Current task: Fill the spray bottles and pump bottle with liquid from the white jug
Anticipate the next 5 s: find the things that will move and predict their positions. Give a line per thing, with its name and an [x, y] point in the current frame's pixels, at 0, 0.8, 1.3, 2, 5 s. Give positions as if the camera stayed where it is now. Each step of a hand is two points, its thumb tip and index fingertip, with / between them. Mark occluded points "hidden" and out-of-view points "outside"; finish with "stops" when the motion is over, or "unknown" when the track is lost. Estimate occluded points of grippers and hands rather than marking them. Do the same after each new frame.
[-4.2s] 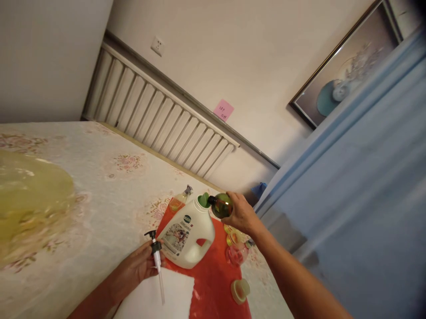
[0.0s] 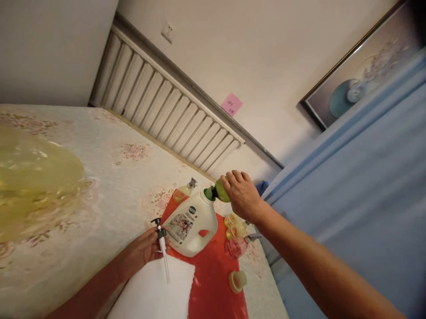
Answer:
dark green round bottle: [222, 190] [236, 242] [230, 288] [231, 308] [211, 202]
black pump head with tube: [160, 232] [156, 220] [182, 215] [196, 253] [209, 190]
left hand: [161, 232]/[167, 228] [176, 232]/[171, 223] [221, 240]/[211, 223] [224, 287]/[225, 264] [163, 266]/[158, 266]
right hand: [233, 196]/[222, 178] [228, 257]/[232, 228] [222, 306]/[228, 267] outside/[224, 278] unknown

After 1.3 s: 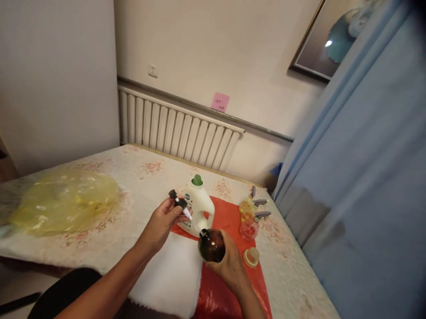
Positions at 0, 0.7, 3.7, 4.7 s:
dark green round bottle: [212, 245] [206, 255] [209, 191] [209, 191]
black pump head with tube: [180, 202] [195, 229] [207, 181] [207, 181]
left hand: [184, 205]/[184, 198] [199, 240]/[204, 228] [177, 243]/[175, 244] [177, 243]/[174, 246]
right hand: [209, 260]/[214, 233] [201, 271]/[206, 238] unknown

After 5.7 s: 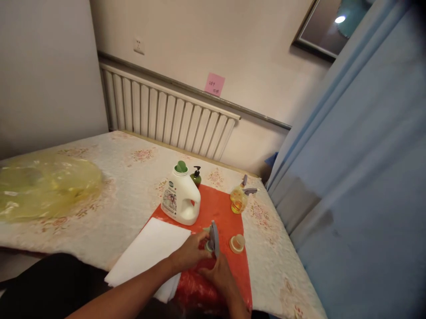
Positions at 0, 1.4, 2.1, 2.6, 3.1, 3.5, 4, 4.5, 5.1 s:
pink clear spray bottle: [207, 261] [201, 260] [209, 225] [203, 178] [198, 172] [198, 171] [197, 170] [196, 170] [194, 167]
grey and mint spray head: [214, 239] [166, 200] [154, 206] stops
left hand: [210, 257]/[216, 246] [173, 209]/[175, 205] [153, 216]/[161, 211] [150, 215]/[159, 210] stops
right hand: [202, 268]/[204, 242] [196, 265]/[211, 249] [206, 223]/[217, 207] [204, 186]/[206, 167] [203, 179]/[200, 162] [203, 177]/[199, 161] [204, 176]/[199, 161] [204, 174]/[198, 159] [203, 169]/[195, 157]

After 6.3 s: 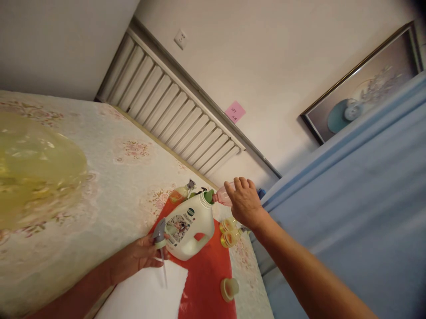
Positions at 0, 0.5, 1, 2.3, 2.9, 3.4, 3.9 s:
pink clear spray bottle: [224, 195] [228, 209] [213, 278] [213, 311] [215, 314] [213, 316] [219, 303]
grey and mint spray head: [160, 232] [155, 230] [154, 211] [201, 251] [204, 253] [202, 256] [208, 257]
left hand: [160, 246]/[169, 236] [159, 242]/[167, 237] [175, 229]/[179, 222] [237, 296]/[234, 276] [238, 296]/[234, 270] [236, 295]/[230, 267] [227, 284]/[220, 257]
right hand: [236, 202]/[226, 183] [230, 221]/[230, 199] [211, 290]/[216, 257] outside/[216, 281] outside/[217, 281] outside/[216, 281] [215, 318]/[222, 268]

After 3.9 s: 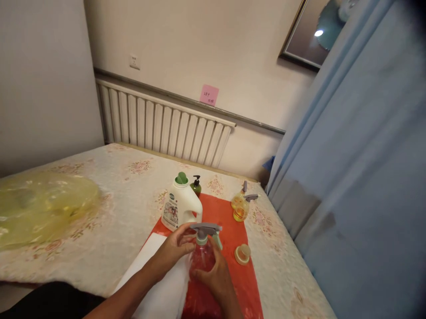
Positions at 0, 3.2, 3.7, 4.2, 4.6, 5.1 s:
grey and mint spray head: [206, 230] [198, 186] stops
yellow clear spray bottle: [240, 209] [241, 207] [254, 205] [216, 242] [196, 272] [195, 276]
grey and cream spray head: [251, 198] [250, 196] [264, 190] [227, 212] [201, 237] [196, 240]
right hand: [197, 271]/[206, 234] [236, 206]/[245, 209] [248, 203]/[258, 204] [209, 253]/[215, 230] [193, 287]/[196, 252] [188, 285]/[193, 256]

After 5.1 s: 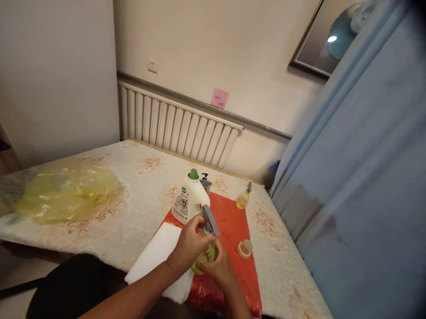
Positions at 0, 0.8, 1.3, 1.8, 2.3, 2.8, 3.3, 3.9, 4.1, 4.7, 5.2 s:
yellow clear spray bottle: [204, 258] [204, 256] [202, 257] [201, 255] [200, 254] [204, 248] [216, 192] [209, 181] stops
grey and cream spray head: [210, 222] [211, 219] [212, 211] [201, 191] [192, 186] [156, 182] [157, 200] stops
left hand: [212, 235]/[208, 227] [214, 238]/[215, 227] [214, 228]/[212, 218] [209, 207]/[209, 205] [198, 199]/[199, 195] [160, 191]/[164, 188] [159, 208]/[163, 200] [158, 206]/[162, 201] [158, 206]/[161, 200] [159, 206]/[165, 202] [158, 206]/[165, 202]

